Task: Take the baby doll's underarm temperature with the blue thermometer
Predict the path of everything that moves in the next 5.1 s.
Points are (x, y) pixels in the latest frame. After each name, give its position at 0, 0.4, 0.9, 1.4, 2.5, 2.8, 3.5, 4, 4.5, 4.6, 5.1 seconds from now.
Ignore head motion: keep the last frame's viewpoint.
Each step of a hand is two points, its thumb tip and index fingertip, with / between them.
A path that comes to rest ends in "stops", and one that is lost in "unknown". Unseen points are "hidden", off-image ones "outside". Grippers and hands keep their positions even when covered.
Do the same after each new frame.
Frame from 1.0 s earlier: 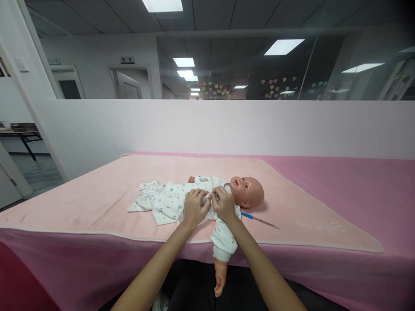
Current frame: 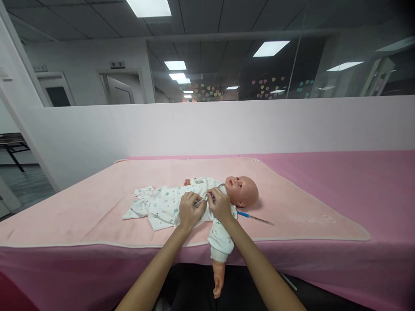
left hand: (203, 200)/(203, 203) (190, 193)/(191, 197) (204, 199)/(205, 198) (199, 195)/(201, 197) (192, 207)/(194, 203) (193, 209)/(192, 198) (192, 206)/(193, 198) (193, 205)/(194, 197) (196, 205)/(195, 201) (195, 205)/(195, 202) (192, 205)/(195, 200)
right hand: (210, 194)/(206, 196) (211, 194)/(207, 195) (210, 194)/(207, 196) (210, 194)/(207, 195) (196, 204)/(192, 205) (201, 208)/(197, 209) (199, 202)/(195, 201) (199, 197)/(197, 196) (195, 200)/(194, 200) stops

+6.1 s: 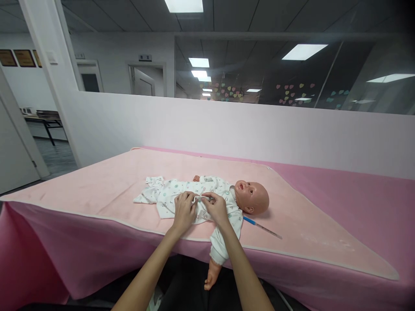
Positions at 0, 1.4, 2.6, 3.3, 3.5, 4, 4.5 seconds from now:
blue-tipped thermometer: (261, 227) (261, 227) (259, 226) (282, 184) (276, 160) (273, 165) (294, 157)
left hand: (195, 201)/(200, 199) (184, 201)/(185, 207) (198, 201)/(205, 200) stops
right hand: (202, 198)/(201, 197) (206, 196)/(203, 195) (271, 231)/(268, 230) (279, 176)/(292, 193) (261, 168)/(278, 179) (256, 173)/(278, 190) (276, 164)/(297, 182)

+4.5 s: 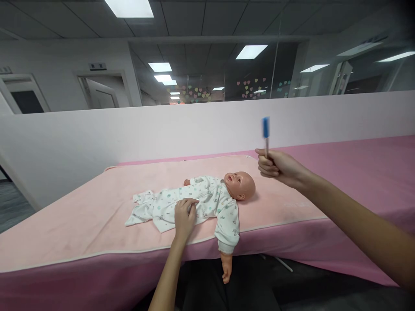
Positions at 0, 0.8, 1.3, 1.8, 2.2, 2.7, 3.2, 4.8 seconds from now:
blue-tipped thermometer: (267, 143) (251, 162) (251, 164) (253, 165) (236, 185) (235, 188) (236, 190) (262, 205)
left hand: (193, 204)/(200, 203) (194, 204)/(200, 204) (193, 205)/(200, 204) (193, 205)/(200, 204) (193, 205)/(199, 204) (193, 205)/(199, 204) (193, 206)/(199, 204) (194, 193)/(198, 188)
right hand: (254, 152)/(273, 163) (248, 159)/(264, 171) (239, 163)/(256, 176) (240, 162)/(259, 176) (242, 164)/(260, 178) (240, 167)/(260, 180) (243, 168)/(261, 181) (270, 198)/(271, 201)

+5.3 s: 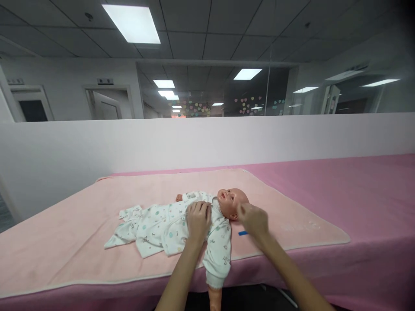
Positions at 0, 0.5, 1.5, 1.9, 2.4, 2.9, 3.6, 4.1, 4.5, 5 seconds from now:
left hand: (209, 208)/(211, 206) (206, 209)/(207, 205) (196, 212)/(197, 211) (196, 212)/(198, 211) (197, 214)/(198, 209) (184, 220)/(184, 215) (179, 221)/(183, 217) (179, 220)/(182, 216) (185, 218)/(183, 214) (183, 216)/(184, 215)

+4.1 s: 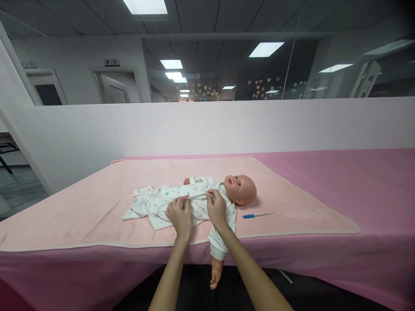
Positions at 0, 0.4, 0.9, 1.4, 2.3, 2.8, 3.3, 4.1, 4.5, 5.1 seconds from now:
blue-tipped thermometer: (257, 215) (257, 215) (257, 215) (257, 215) (257, 215) (225, 177) hidden hidden hidden hidden
left hand: (186, 200)/(189, 198) (192, 199)/(190, 196) (190, 198)/(191, 197) (185, 197)/(183, 197) (210, 188)/(210, 190) (194, 169)/(199, 169) (195, 193)/(208, 187) (203, 176)/(198, 183) stops
right hand: (209, 194)/(206, 194) (210, 194)/(206, 194) (210, 194)/(206, 194) (211, 194)/(207, 194) (275, 216)/(271, 218) (231, 176)/(228, 175) (215, 182)/(213, 184) (245, 179)/(234, 180) unknown

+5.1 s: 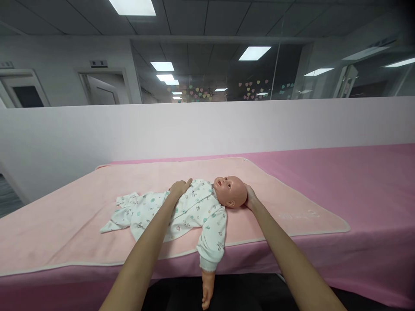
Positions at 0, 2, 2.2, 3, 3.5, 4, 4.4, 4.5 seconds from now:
blue-tipped thermometer: hidden (226, 172) (245, 211) stops
left hand: (192, 179)/(188, 188) (196, 179)/(195, 186) (197, 181)/(196, 190) (205, 186)/(198, 189) (197, 179)/(196, 180) (206, 187)/(208, 186) (203, 190)/(209, 188) (203, 190)/(209, 188)
right hand: (236, 182)/(227, 183) (247, 173)/(241, 187) (263, 201)/(265, 219) (249, 198)/(248, 216) (202, 196)/(199, 189) (209, 193)/(204, 189) stops

